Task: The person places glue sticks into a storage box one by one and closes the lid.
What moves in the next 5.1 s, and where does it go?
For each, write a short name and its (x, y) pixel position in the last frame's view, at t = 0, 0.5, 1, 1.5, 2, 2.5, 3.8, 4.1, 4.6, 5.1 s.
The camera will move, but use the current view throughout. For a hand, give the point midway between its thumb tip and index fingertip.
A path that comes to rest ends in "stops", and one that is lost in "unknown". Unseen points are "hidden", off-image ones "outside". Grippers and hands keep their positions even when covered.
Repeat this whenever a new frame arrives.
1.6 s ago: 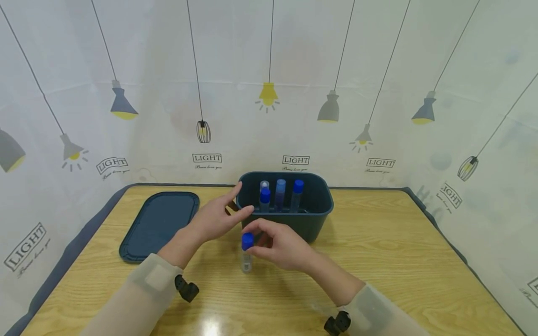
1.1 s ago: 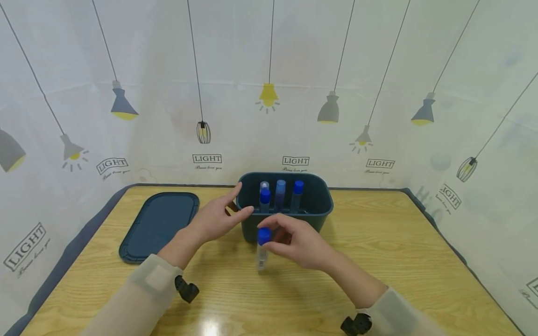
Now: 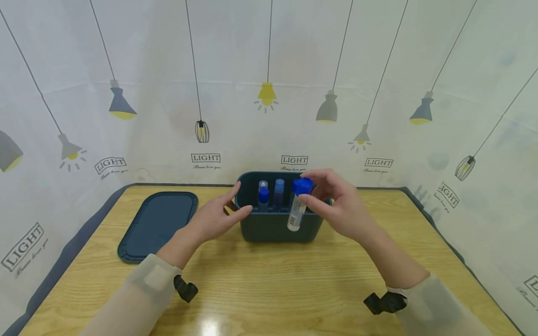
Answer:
clear glue stick with blue cap: (298, 204) (303, 185) (291, 194) (283, 197) (281, 202) stops
right hand: (301, 188) (306, 172) (291, 181) (282, 187) (281, 196) (280, 195) (294, 176) (312, 182) (320, 194) (320, 197)

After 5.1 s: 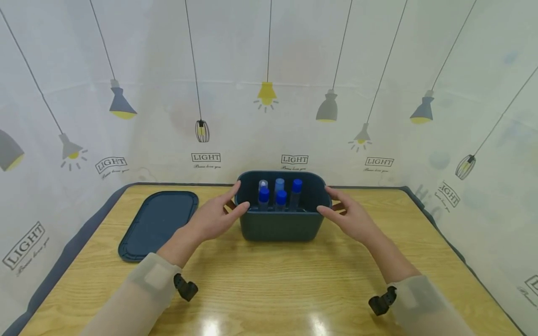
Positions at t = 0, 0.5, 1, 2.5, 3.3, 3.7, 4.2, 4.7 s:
left hand: (247, 192) (233, 188) (183, 205) (134, 235) (132, 234) (131, 229) (138, 228) (141, 215)

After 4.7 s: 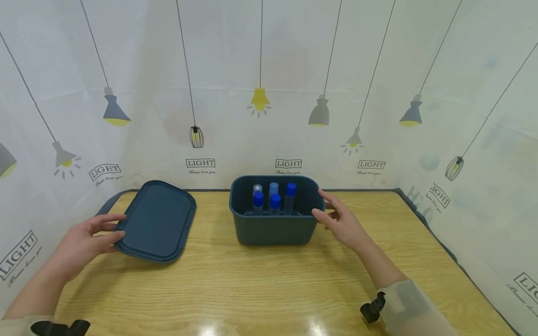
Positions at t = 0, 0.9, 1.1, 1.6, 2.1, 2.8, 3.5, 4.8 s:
dark blue storage box lid: (156, 221) (187, 195) (201, 184) (235, 163) (259, 156) (280, 169) (277, 186) (277, 195)
left hand: (135, 222) (162, 190) (174, 178) (209, 157) (232, 149) (251, 162) (248, 197) (249, 210)
right hand: (314, 199) (314, 199) (314, 199) (314, 199) (315, 198) (320, 166) (316, 195) (315, 205)

